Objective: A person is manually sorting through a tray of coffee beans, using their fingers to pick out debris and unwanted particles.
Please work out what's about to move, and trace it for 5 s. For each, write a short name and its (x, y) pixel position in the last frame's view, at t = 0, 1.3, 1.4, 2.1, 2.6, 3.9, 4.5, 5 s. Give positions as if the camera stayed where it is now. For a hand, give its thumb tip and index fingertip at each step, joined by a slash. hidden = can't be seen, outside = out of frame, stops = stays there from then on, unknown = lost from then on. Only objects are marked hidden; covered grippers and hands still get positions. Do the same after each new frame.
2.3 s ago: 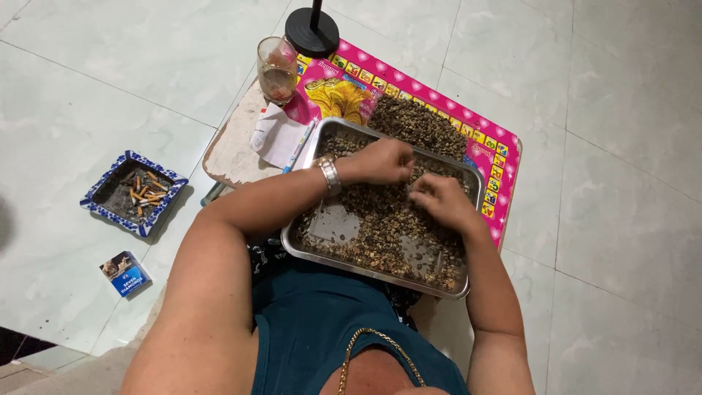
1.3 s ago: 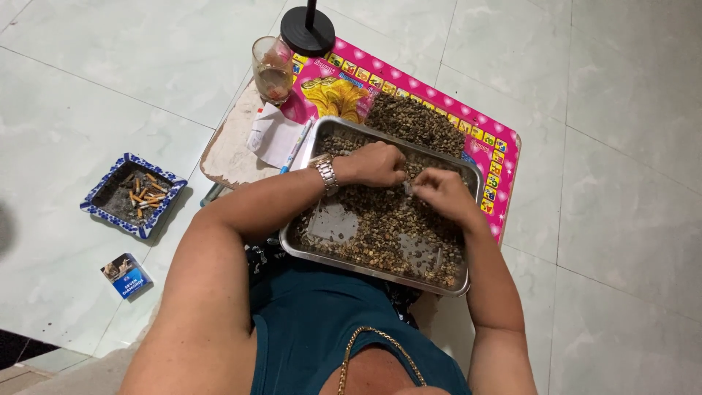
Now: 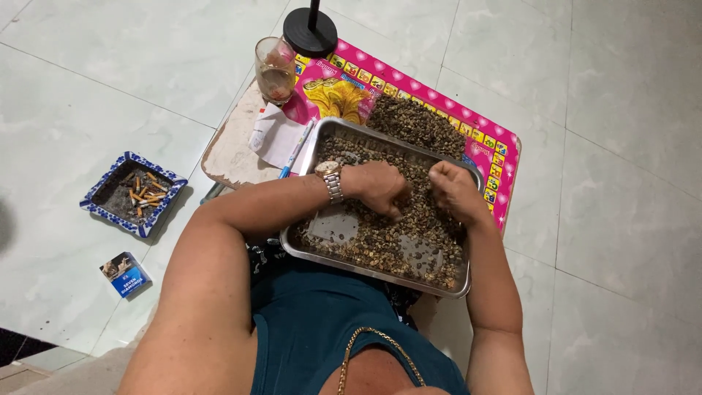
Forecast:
small handful of coffee beans: (397, 206) (406, 176) (406, 167) (401, 189) (398, 166) (395, 192) (405, 174) (466, 121)
small handful of coffee beans: (439, 183) (429, 183) (442, 182) (416, 196) (438, 185) (412, 199) (451, 177) (474, 127)
left hand: (401, 217)/(391, 204) (411, 176)/(405, 179) (414, 161)/(406, 171) (394, 189)/(395, 186) (406, 165)/(398, 163) (394, 194)/(389, 192) (408, 181)/(401, 187) (474, 107)/(462, 121)
right hand: (432, 172)/(432, 174) (425, 182)/(426, 184) (438, 167)/(438, 175) (410, 205)/(411, 195) (434, 187)/(430, 185) (408, 204)/(407, 203) (446, 173)/(445, 173) (474, 131)/(462, 120)

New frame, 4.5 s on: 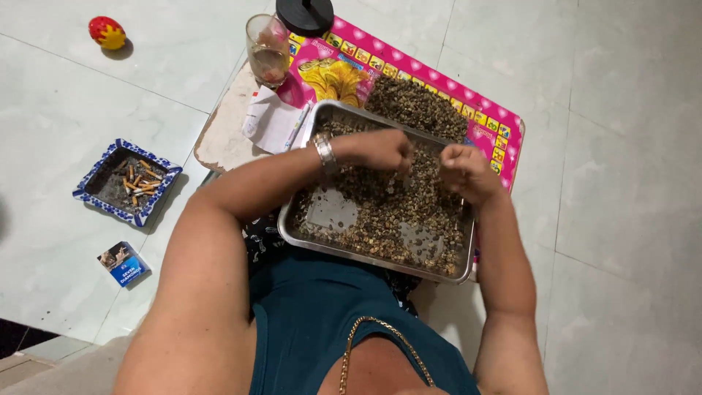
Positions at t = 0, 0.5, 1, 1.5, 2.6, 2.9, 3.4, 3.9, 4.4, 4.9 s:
small handful of coffee beans: (404, 163) (465, 108) hidden hidden hidden hidden hidden hidden hidden hidden
small handful of coffee beans: (450, 166) (474, 114) hidden hidden hidden hidden hidden hidden hidden hidden
left hand: (407, 171)/(400, 177) (474, 94)/(462, 108) (373, 148)/(372, 143) (279, 160)/(279, 153) (403, 167)/(395, 170) (408, 153)/(402, 155) (396, 170)/(393, 168) (414, 160)/(407, 165) (409, 172)/(406, 168) (405, 171)/(403, 167)
right hand: (445, 162)/(444, 163) (473, 119)/(462, 107) (468, 155)/(466, 152) (437, 200)/(436, 187) (410, 186)/(414, 182) (432, 168)/(428, 160) (408, 185)/(410, 182) (421, 188)/(414, 174) (413, 177)/(416, 174) (410, 189)/(412, 172)

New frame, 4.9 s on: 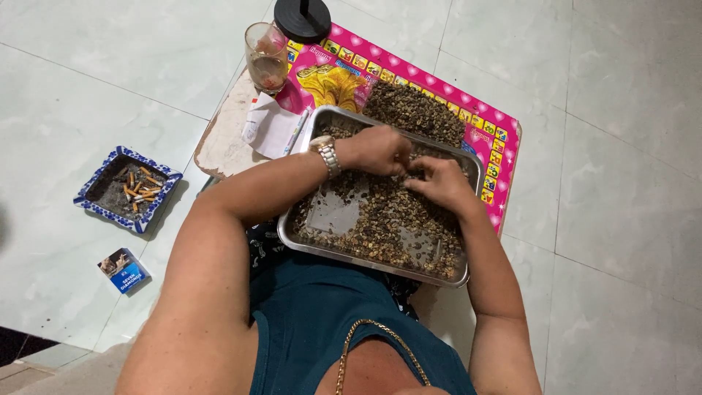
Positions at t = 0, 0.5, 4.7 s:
left hand: (404, 169)/(402, 164) (401, 159)/(397, 161) (357, 86)/(355, 72)
right hand: (409, 186)/(411, 170) (416, 174)/(420, 169) (391, 179)/(400, 166)

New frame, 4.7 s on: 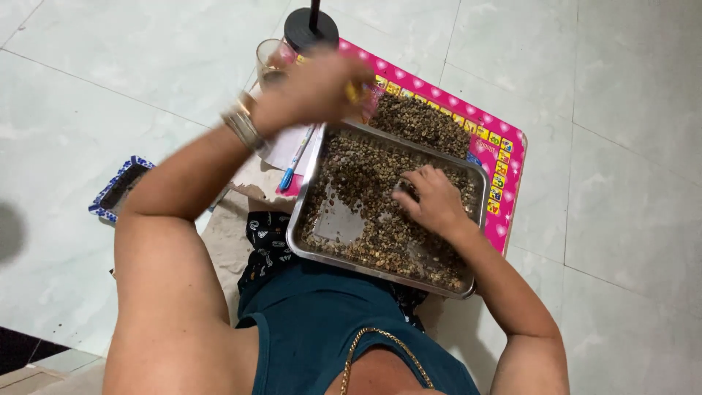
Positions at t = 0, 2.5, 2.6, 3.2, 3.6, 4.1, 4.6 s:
right hand: (397, 191)/(406, 178) (410, 197)/(414, 192) (416, 191)/(421, 185) (421, 184)/(423, 180) (429, 178)/(429, 175) (420, 190)/(423, 178) (425, 178)/(428, 176)

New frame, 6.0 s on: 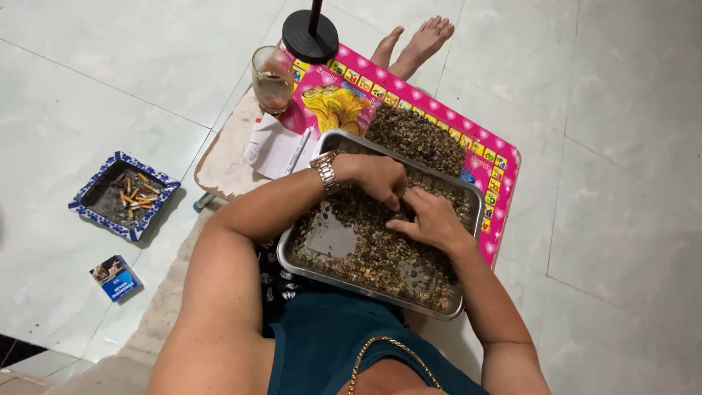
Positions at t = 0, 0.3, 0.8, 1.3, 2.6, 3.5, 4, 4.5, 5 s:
left hand: (393, 207)/(387, 203) (375, 209)/(374, 202) (399, 184)/(397, 185) (386, 193)/(384, 192) (405, 190)/(398, 195) (389, 189)/(385, 185) (407, 186)/(398, 186) (384, 210)/(384, 198) (393, 190)/(384, 191)
right hand: (392, 221)/(407, 205) (399, 210)/(407, 209) (422, 185)/(420, 180) (402, 205)/(405, 201) (423, 189)/(426, 192) (409, 204)/(409, 194) (420, 193)/(415, 186) (403, 212)/(409, 207) (402, 214)/(406, 207)

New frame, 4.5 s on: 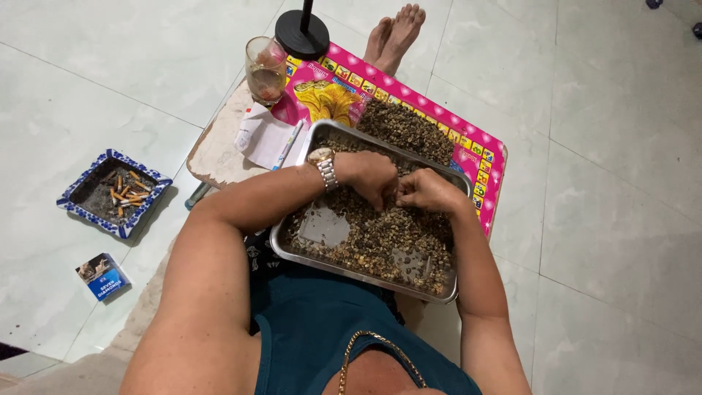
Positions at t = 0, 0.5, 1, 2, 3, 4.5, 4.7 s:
left hand: (380, 207)/(379, 196) (388, 187)/(379, 188) (393, 181)/(380, 185) (398, 172)/(390, 175) (377, 200)/(372, 199) (384, 198)/(377, 198) (387, 196)/(379, 198)
right hand: (399, 208)/(404, 204) (398, 211)/(401, 204) (417, 183)/(417, 183) (406, 203)/(405, 200) (395, 215)/(399, 204) (404, 209)/(407, 201) (406, 209)/(411, 196)

